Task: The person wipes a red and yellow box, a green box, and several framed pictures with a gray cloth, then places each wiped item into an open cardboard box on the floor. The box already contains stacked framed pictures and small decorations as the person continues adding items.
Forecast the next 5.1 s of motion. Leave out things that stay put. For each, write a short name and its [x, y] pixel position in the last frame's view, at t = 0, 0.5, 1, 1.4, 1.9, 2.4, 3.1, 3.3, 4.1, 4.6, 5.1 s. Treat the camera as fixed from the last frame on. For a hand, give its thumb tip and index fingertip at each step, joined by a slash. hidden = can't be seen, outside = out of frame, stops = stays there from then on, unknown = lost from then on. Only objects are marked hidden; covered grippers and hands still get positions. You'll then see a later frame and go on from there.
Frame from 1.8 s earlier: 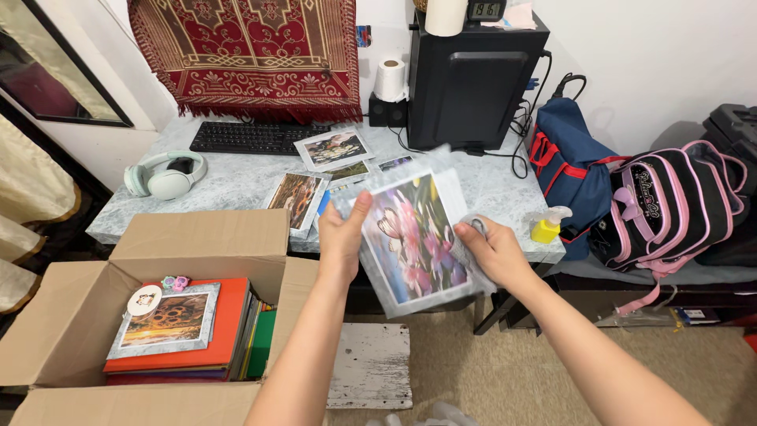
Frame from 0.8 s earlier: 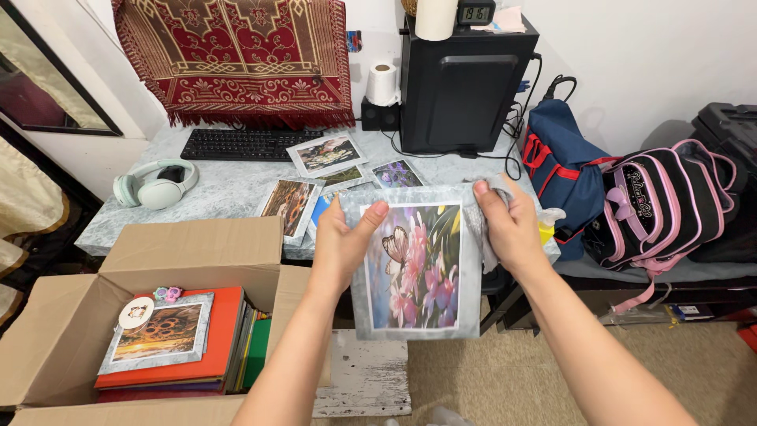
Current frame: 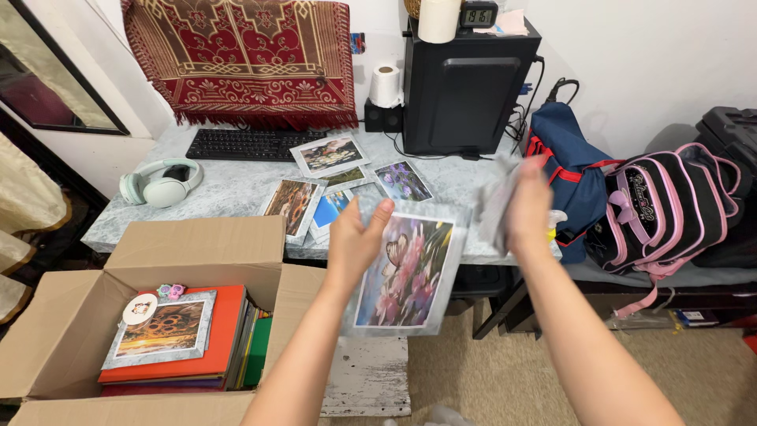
framed butterfly and pink flowers picture: [406, 271] [411, 265] [416, 249] [414, 225] [437, 211] [445, 195] [431, 168] [474, 204] [460, 190] [329, 195] [268, 221]
gray cloth: [497, 207] [429, 201] [465, 219] [481, 236] [419, 210] [496, 137] [487, 93] [449, 121] [510, 114] [363, 251] [307, 280]
left hand: [389, 202]/[382, 202] [410, 186]/[400, 205] [409, 219]/[384, 198] [387, 232]/[390, 219] [389, 197]/[417, 193] [395, 167]/[432, 171] [386, 136]/[421, 144] [440, 154]/[456, 172] [433, 189]/[445, 179] [314, 220]/[306, 205] [246, 251]/[245, 235]
right hand: [536, 161]/[499, 158] [433, 203]/[449, 214] [472, 184]/[464, 193] [482, 177]/[483, 191] [427, 223]/[428, 190] [471, 161]/[491, 129] [461, 122]/[480, 82] [455, 131]/[458, 113] [494, 128]/[507, 95] [372, 212]/[375, 200] [326, 238]/[316, 238]

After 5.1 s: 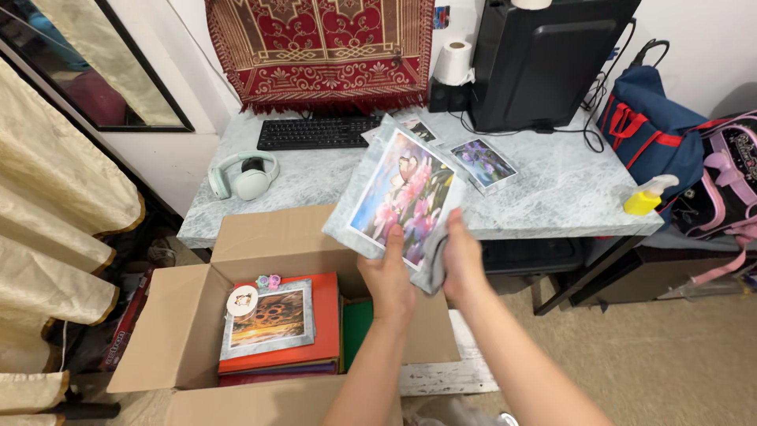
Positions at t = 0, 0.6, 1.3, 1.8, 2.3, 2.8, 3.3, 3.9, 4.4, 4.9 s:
framed butterfly and pink flowers picture: [401, 199] [386, 213] [388, 232] [404, 240] [416, 270] [397, 288] [403, 291] [399, 284] [415, 251] [410, 274]
gray cloth: [435, 258] [442, 236] [432, 222] [413, 216] [441, 202] [400, 221] [399, 223] [387, 218] [471, 230] [381, 227]
left hand: [397, 229]/[386, 214] [368, 240]/[359, 223] [345, 228]/[374, 224] [359, 229]/[388, 239] [361, 241]/[371, 231] [378, 235]/[382, 239] [391, 235]/[393, 238] [389, 233]/[391, 235] [371, 257]/[379, 246] [397, 258]/[397, 253]
right hand: [457, 213]/[437, 215] [464, 201]/[445, 203] [401, 224]/[401, 210] [379, 240]/[378, 211] [431, 179]/[441, 200] [415, 196]/[411, 203] [418, 194]/[413, 207] [412, 194]/[399, 205] [491, 165]/[477, 189] [392, 201]/[393, 218]

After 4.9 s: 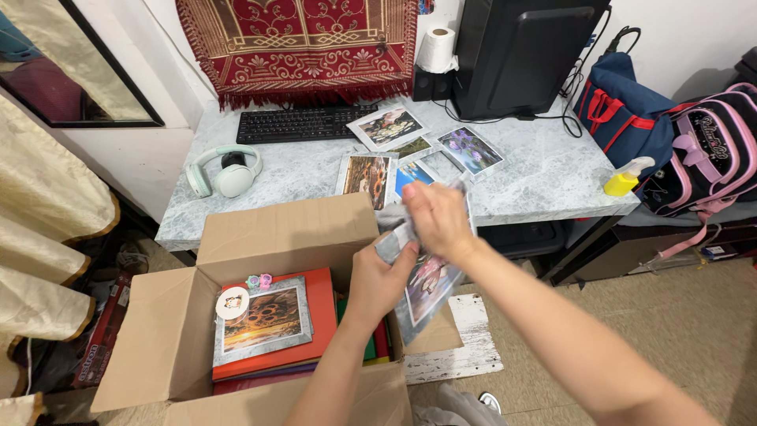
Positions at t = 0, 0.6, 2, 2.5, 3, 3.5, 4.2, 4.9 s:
framed butterfly and pink flowers picture: [428, 263] [412, 270] [405, 273] [399, 275] [387, 265] [404, 277] [411, 279] [403, 250]
gray cloth: [396, 217] [437, 235] [422, 244] [434, 264] [449, 279] [479, 274] [453, 259] [444, 249]
left hand: [413, 248]/[411, 243] [360, 223]/[362, 221] [394, 182]/[389, 184] [375, 179]/[375, 184] [375, 192]/[375, 187] [402, 208]/[402, 201] [403, 198]/[400, 203] [375, 175]/[369, 178]
right hand: [409, 189]/[406, 207] [426, 188]/[426, 201] [403, 195]/[411, 216] [409, 219]/[425, 234] [423, 245]/[430, 248] [448, 246]/[455, 252] [434, 222]/[447, 235] [424, 208]/[430, 221]

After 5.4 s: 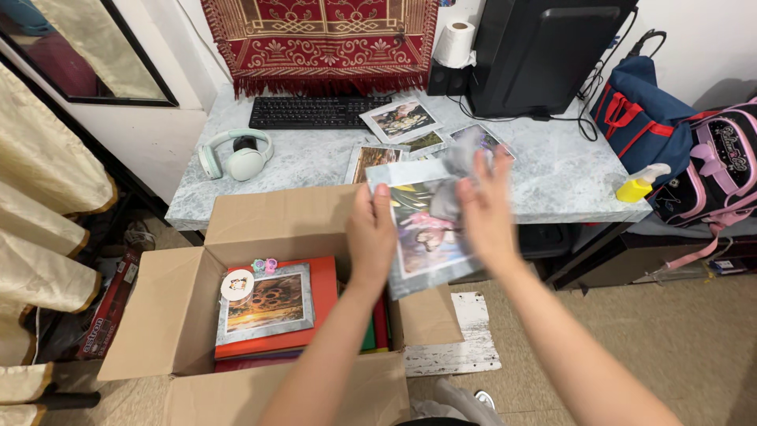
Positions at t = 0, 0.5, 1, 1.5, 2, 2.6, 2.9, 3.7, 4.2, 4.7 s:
framed butterfly and pink flowers picture: [433, 225] [433, 233] [420, 201] [412, 199] [409, 198] [407, 193] [399, 186] [416, 197] [415, 176] [392, 190]
gray cloth: [461, 172] [451, 168] [397, 204] [454, 214] [468, 190] [471, 184] [426, 225] [530, 181] [466, 210] [466, 200]
left hand: [384, 188]/[386, 195] [389, 201]/[393, 201] [355, 199]/[362, 200] [387, 220]/[392, 211] [403, 231]/[402, 216] [403, 230]/[403, 216] [390, 221]/[391, 208] [375, 213]/[378, 205] [359, 207]/[386, 190] [398, 216]/[399, 204]
right hand: [464, 185]/[473, 166] [438, 200]/[440, 165] [408, 242]/[403, 213] [441, 231]/[446, 214] [472, 186]/[466, 182] [476, 177]/[468, 175] [429, 233]/[426, 224] [553, 167]/[535, 160] [466, 212]/[459, 207] [466, 198]/[459, 194]

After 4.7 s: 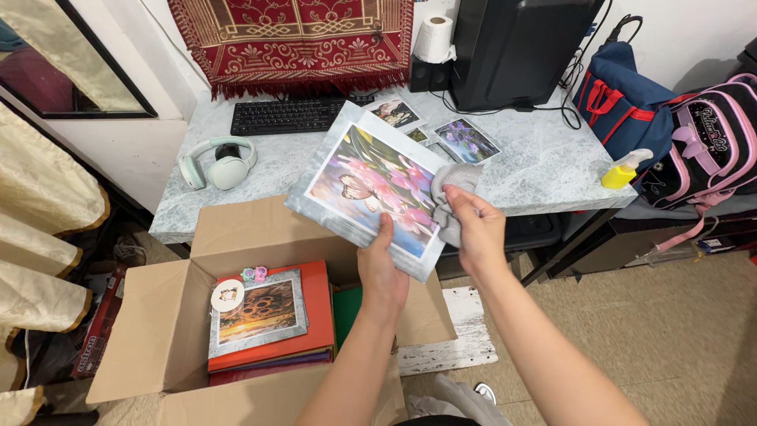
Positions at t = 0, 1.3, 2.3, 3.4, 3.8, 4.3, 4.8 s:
framed butterfly and pink flowers picture: [378, 192] [408, 219] [428, 243] [426, 246] [430, 241] [459, 222] [401, 198]
gray cloth: [453, 198] [409, 182] [400, 210] [430, 196] [425, 177] [415, 163] [413, 179]
left hand: [385, 218]/[387, 206] [380, 202]/[406, 202] [387, 221]/[406, 213] [377, 206]/[378, 205] [394, 202]/[391, 202] [449, 231]/[441, 222] [386, 217]/[395, 202]
right hand: [452, 196]/[445, 192] [405, 225]/[406, 188] [400, 260]/[384, 227] [409, 160]/[410, 177] [422, 154]/[422, 173] [415, 139]/[422, 158] [414, 203]/[402, 187]

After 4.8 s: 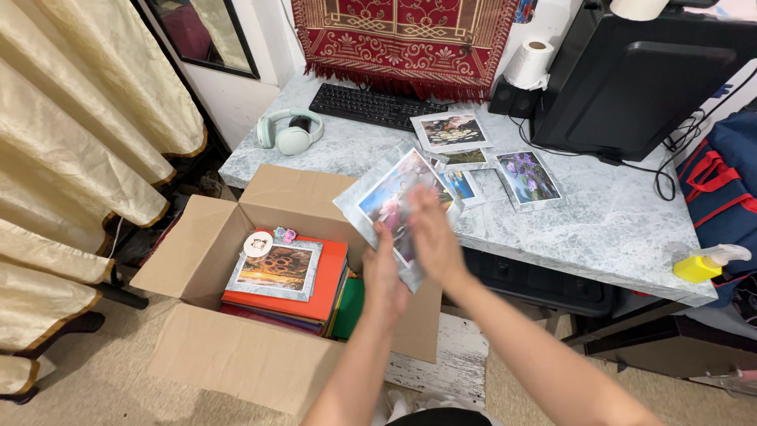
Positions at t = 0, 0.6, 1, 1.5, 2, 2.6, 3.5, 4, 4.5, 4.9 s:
framed butterfly and pink flowers picture: [401, 209] [394, 205] [375, 207] [304, 244] [329, 277] [302, 278] [300, 281] [302, 280] [302, 280] [289, 265]
gray cloth: [423, 195] [439, 215] [412, 257] [435, 231] [413, 261] [352, 283] [342, 283] [344, 282] [345, 281] [328, 269]
round white decoration: [258, 244] [258, 244] [258, 244] [258, 244] [258, 244] [258, 244] [258, 244] [271, 227] [274, 231] [241, 218]
left hand: [378, 222]/[398, 212] [407, 243]/[391, 222] [389, 241]/[374, 224] [295, 258]/[289, 244] [316, 275]/[315, 267] [270, 273]/[267, 274] [282, 249]/[264, 225] [283, 246]/[261, 218] [281, 239]/[266, 223] [246, 224]/[232, 214]
right hand: [416, 218]/[411, 200] [447, 185]/[443, 186] [418, 227]/[412, 224] [445, 210]/[441, 212] [412, 245]/[417, 235] [339, 273]/[345, 269] [330, 276]/[344, 268] [332, 276]/[345, 268] [335, 276]/[352, 268] [319, 265]/[337, 258]

